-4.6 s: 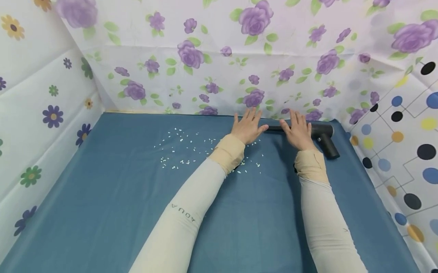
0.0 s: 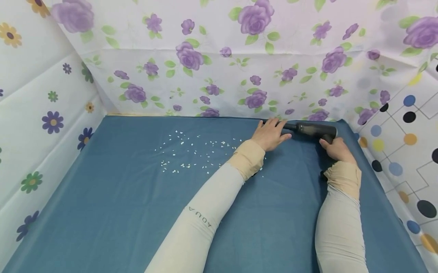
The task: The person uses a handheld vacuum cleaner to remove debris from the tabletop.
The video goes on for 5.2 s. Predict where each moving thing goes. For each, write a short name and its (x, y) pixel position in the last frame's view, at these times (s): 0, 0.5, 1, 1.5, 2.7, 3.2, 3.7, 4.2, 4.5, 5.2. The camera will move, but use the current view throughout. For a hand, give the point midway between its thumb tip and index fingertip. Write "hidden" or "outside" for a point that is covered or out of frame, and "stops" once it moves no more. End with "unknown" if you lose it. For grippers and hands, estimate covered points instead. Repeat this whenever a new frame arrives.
black handheld vacuum cleaner: (310, 130) (303, 129) (301, 126) (301, 124) (306, 123) stops
right hand: (326, 138) (313, 143) (317, 134) stops

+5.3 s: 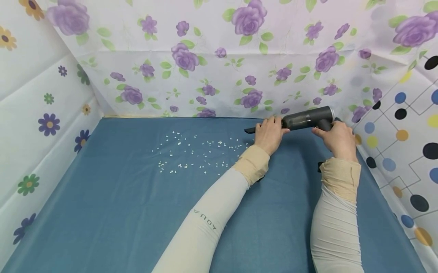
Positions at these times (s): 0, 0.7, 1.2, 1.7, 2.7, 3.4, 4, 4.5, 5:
right hand: (314, 131) (314, 129) (316, 126) (319, 123) (321, 122) (317, 123) (321, 126) stops

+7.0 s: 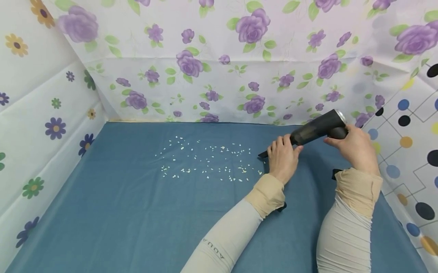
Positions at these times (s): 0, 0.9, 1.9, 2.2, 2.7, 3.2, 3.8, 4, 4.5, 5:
black handheld vacuum cleaner: (309, 132) (313, 136) (308, 137) (309, 137) (307, 138) (307, 139) (305, 139) (304, 138) (302, 137) (297, 135)
left hand: (292, 141) (296, 145) (292, 146) (292, 148) (291, 149) (290, 150) (290, 150) (288, 149) (286, 147) (282, 145)
right hand: (326, 136) (329, 138) (324, 139) (324, 140) (324, 138) (323, 140) (322, 139) (320, 139) (318, 138) (314, 133)

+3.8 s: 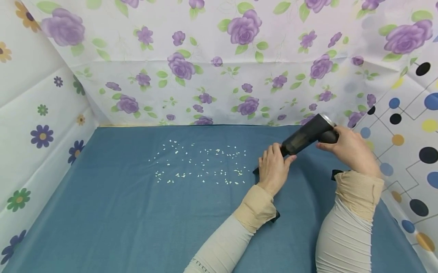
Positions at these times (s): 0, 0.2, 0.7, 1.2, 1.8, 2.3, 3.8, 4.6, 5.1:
black handheld vacuum cleaner: (300, 140) (298, 139) (297, 137) (292, 135) (291, 134) (288, 130) (284, 129) stops
left hand: (284, 151) (283, 150) (281, 148) (277, 146) (277, 144) (273, 141) (270, 138) stops
right hand: (316, 140) (314, 139) (312, 138) (308, 133) (309, 132) (307, 133) (302, 131) (300, 131) (299, 133)

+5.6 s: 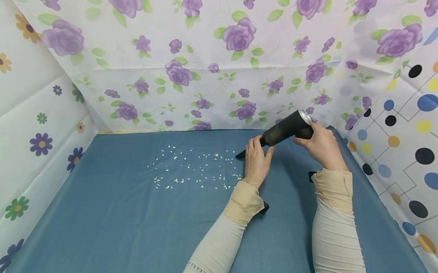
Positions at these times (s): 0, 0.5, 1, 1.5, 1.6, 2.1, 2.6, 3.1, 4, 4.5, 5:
black handheld vacuum cleaner: (279, 133) (274, 131) (271, 130) (267, 130) (266, 130) (267, 130) (273, 131) (273, 132) (272, 133) (274, 132) (277, 135)
left hand: (264, 141) (261, 139) (258, 138) (255, 137) (254, 137) (254, 137) (260, 140) (260, 141) (259, 141) (261, 142) (263, 144)
right hand: (295, 135) (291, 133) (288, 133) (283, 134) (283, 133) (282, 133) (289, 136) (289, 136) (287, 136) (289, 136) (292, 135)

